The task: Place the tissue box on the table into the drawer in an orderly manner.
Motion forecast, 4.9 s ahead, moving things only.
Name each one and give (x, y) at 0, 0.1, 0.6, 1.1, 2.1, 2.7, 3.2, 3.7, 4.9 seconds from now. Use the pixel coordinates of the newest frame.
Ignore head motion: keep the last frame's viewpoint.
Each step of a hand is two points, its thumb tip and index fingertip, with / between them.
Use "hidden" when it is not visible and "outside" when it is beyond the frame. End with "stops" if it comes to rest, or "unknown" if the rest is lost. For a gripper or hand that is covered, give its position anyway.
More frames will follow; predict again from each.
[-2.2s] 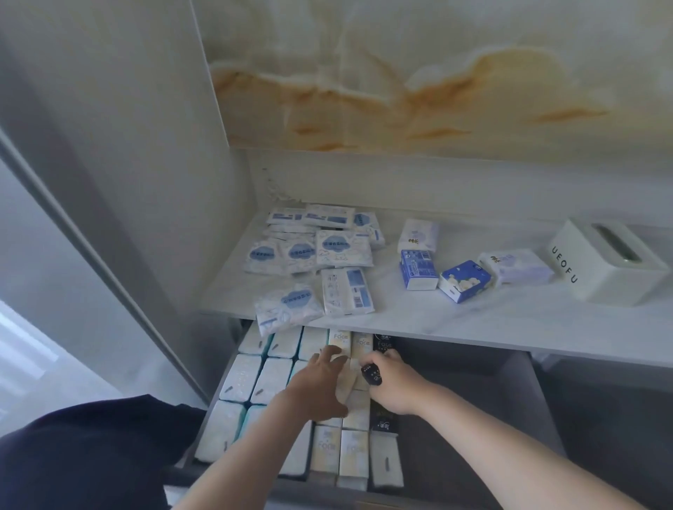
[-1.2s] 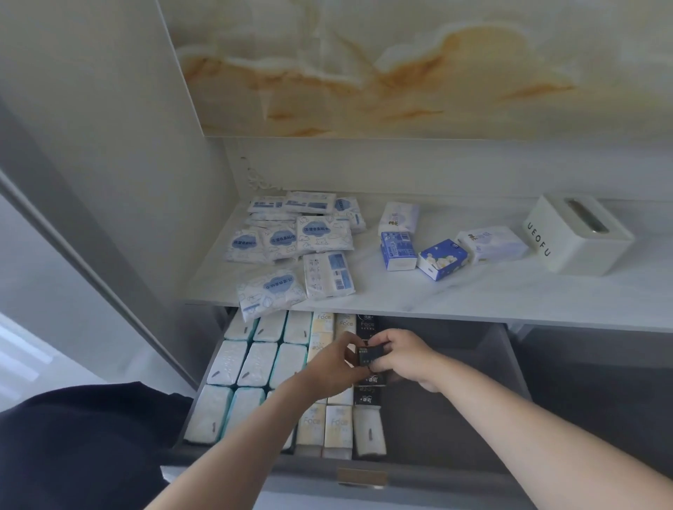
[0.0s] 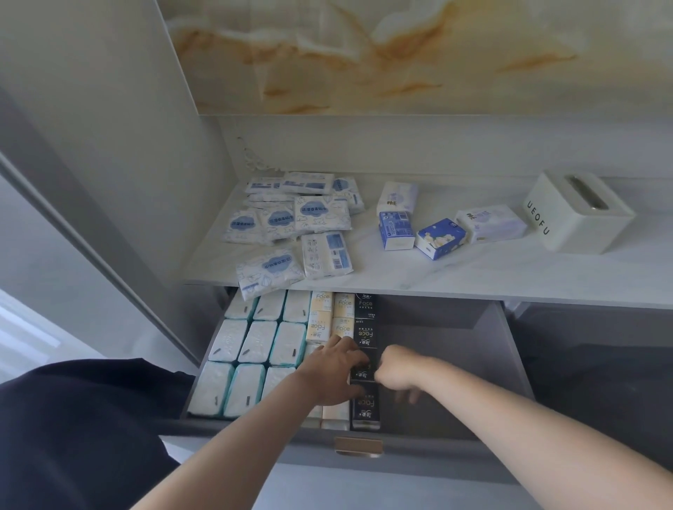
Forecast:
white and blue soft tissue pack: (270, 272) (270, 272) (280, 268) (280, 272) (320, 271) (409, 337) (406, 319) (402, 303) (406, 300)
white and blue soft tissue pack: (326, 254) (326, 254) (320, 254) (324, 258) (329, 245) (402, 329) (401, 323) (396, 308) (398, 307)
left hand: (365, 387)/(368, 353) (362, 366)/(366, 337) (281, 297)/(278, 254) (279, 267)/(258, 259) (322, 263)/(321, 243) (391, 336)/(390, 303) (379, 321)/(383, 316) (387, 326)/(390, 303) (386, 332)/(392, 313)
right hand: (385, 377)/(385, 382) (387, 348)/(383, 356) (334, 283)/(326, 253) (330, 268)/(324, 262) (328, 258)/(325, 231) (425, 338)/(415, 328) (417, 336)/(410, 321) (397, 316)/(408, 319) (414, 324)/(415, 316)

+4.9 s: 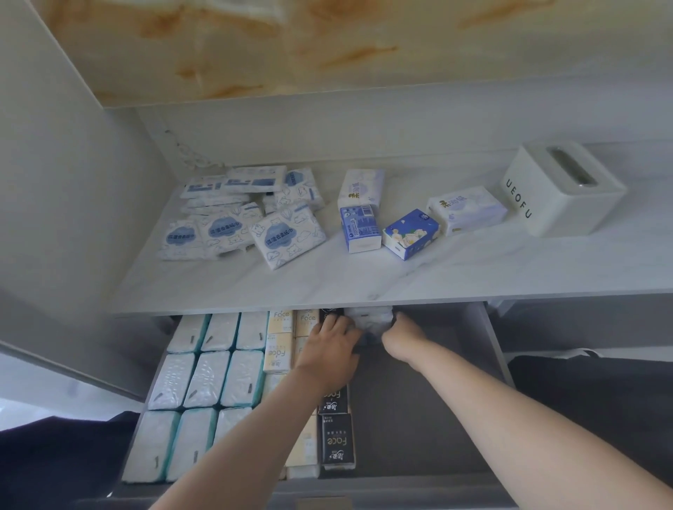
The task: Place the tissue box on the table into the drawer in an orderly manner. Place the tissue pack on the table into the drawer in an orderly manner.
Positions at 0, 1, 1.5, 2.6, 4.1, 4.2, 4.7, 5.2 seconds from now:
white and blue soft tissue pack: (370, 324) (311, 483) stops
white and blue soft tissue pack: (370, 317) (370, 362) stops
white and blue soft tissue pack: (287, 236) (287, 236) (287, 236) (289, 248) (255, 243) (253, 243) (258, 254) (312, 307)
white and blue soft tissue pack: (227, 229) (227, 229) (227, 229) (223, 224) (239, 241) (239, 241) (246, 257) (306, 312)
white and blue soft tissue pack: (183, 239) (183, 239) (183, 239) (183, 239) (205, 257) (201, 262) (204, 300) (297, 323)
gray drawer: (329, 403) (329, 421) (330, 398) stops
left hand: (356, 351)/(363, 327) outside (268, 295)/(274, 288) (206, 227)/(197, 230) (194, 256)/(188, 249) (196, 258)/(181, 240) (200, 290)/(186, 287) (283, 278)/(292, 279)
right hand: (389, 336)/(390, 324) (369, 504)/(373, 503) (307, 290)/(292, 292) (295, 248)/(269, 210) (232, 238)/(240, 219) (233, 238)/(241, 218) (246, 250)/(253, 230) (310, 301)/(322, 274)

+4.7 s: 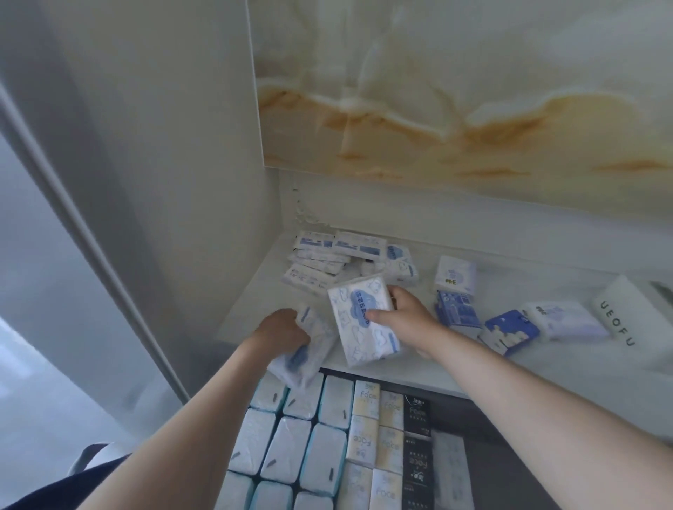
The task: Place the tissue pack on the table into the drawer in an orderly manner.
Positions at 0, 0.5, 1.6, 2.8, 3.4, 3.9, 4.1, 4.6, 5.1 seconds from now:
white and blue soft tissue pack: outside outside hidden (495, 455) (472, 430) (470, 424) (461, 421) (468, 424) (453, 423)
white and blue soft tissue pack: (452, 470) (452, 470) (457, 461) (473, 440) (456, 417) (459, 413) (452, 412) (461, 414) (451, 412)
white and blue soft tissue pack: (369, 319) (444, 398) outside (494, 467) (478, 443) (484, 435) (478, 435) (492, 445) (489, 484)
white and blue soft tissue pack: (361, 320) (438, 399) outside (489, 480) (469, 454) (473, 443) (468, 445) (477, 454) (475, 464)
white and blue soft tissue pack: (304, 349) (420, 406) outside (485, 492) (465, 466) (468, 455) (463, 461) (474, 471) (474, 485)
left hand: (306, 339)/(294, 333) (434, 359)/(424, 358) outside/(463, 493) (470, 480)/(467, 438) (450, 466)/(457, 404) (461, 453)/(460, 404) (450, 457)/(455, 409) (460, 464)/(462, 413) (432, 376)/(439, 353)
right hand: (366, 314)/(372, 296) (436, 384)/(444, 357) (495, 478)/(498, 487) (522, 500)/(486, 447) (464, 475)/(458, 435) (471, 456)/(471, 424) (470, 461)/(469, 420) (479, 467)/(489, 419) (460, 380)/(447, 364)

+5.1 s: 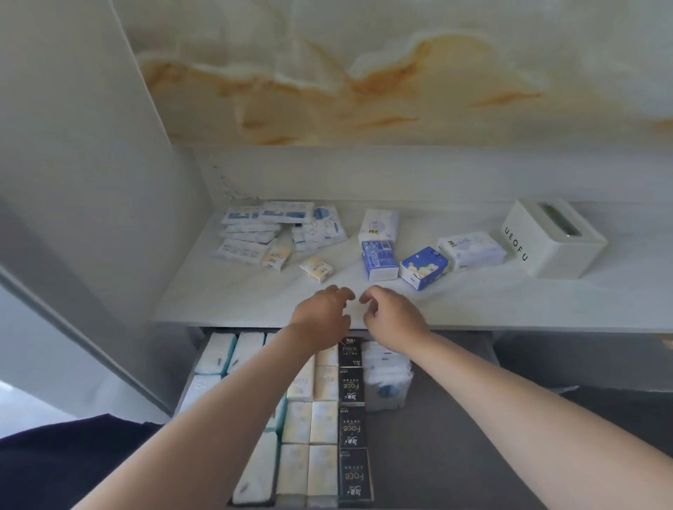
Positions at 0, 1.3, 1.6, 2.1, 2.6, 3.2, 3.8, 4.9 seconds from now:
white and blue soft tissue pack: (287, 211) (281, 201) (268, 211) (277, 235) (274, 224) (293, 220) (380, 324) (410, 407)
white and blue soft tissue pack: (322, 224) (316, 218) (293, 196) (284, 233) (267, 214) (286, 202) (375, 315) (409, 400)
white and blue soft tissue pack: hidden (258, 205) (258, 205) (258, 205) (275, 214) (295, 216) (398, 317) (431, 390)
left hand: (347, 311)/(354, 291) (260, 211)/(274, 208) (257, 217)/(258, 205) (264, 233)/(255, 235) (254, 220)/(248, 216) (277, 222)/(271, 217) (366, 299)/(368, 305) (402, 413)/(411, 378)
right hand: (370, 310)/(361, 300) (325, 227)/(318, 201) (308, 211)/(297, 187) (299, 225)/(285, 213) (320, 230)/(312, 226) (353, 232)/(351, 234) (395, 302)/(394, 292) (413, 427)/(412, 392)

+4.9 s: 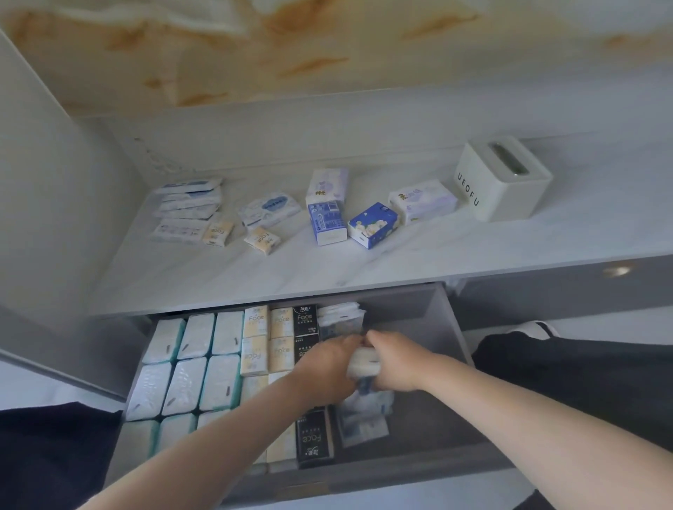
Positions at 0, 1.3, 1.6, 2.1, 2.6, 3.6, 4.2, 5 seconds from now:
white and blue soft tissue pack: (367, 403) (354, 354) (365, 332) (364, 340) (358, 331) (353, 326) (347, 326) (340, 326)
white and blue soft tissue pack: (364, 368) (359, 401) (362, 379) (357, 371) (358, 372) (354, 356) (349, 381) (349, 381)
white and blue soft tissue pack: (364, 361) (360, 392) (363, 370) (358, 362) (357, 363) (354, 347) hidden hidden
white and blue soft tissue pack: (365, 353) (355, 376) (358, 359) (352, 352) (350, 352) (348, 333) hidden hidden
bunch of white and blue tissue packs: (269, 209) (269, 209) (269, 209) (269, 209) (269, 209) (269, 209) (269, 209) (259, 219)
left hand: (356, 374)/(364, 340) (345, 406)/(356, 374) (347, 389)/(354, 362) (328, 369)/(350, 325) (352, 370)/(346, 315) (349, 364)/(339, 317) (339, 340)/(340, 301) (183, 232)/(198, 221)
right hand: (368, 386)/(366, 353) (356, 377)/(360, 367) (382, 349)/(368, 335) (368, 354)/(361, 331) (370, 358)/(354, 337) (359, 331)/(358, 309) (346, 313)/(338, 299) (260, 219)/(238, 201)

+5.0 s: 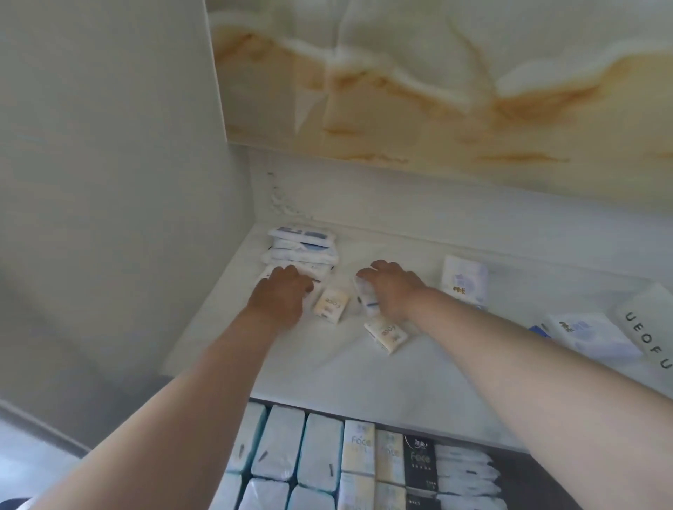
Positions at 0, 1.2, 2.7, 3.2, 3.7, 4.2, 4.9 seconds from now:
bunch of white and blue tissue packs: (368, 292) (268, 322) (296, 323) (302, 340) (428, 424) outside outside
left hand: (296, 293)/(311, 282) (261, 290)/(246, 277) (274, 316)/(264, 299) (277, 350)/(285, 329) (425, 434)/(394, 337) outside outside
right hand: (385, 302)/(361, 271) (279, 305)/(286, 292) (321, 309)/(320, 303) (299, 347)/(324, 318) (441, 471)/(440, 392) outside/(540, 453) outside

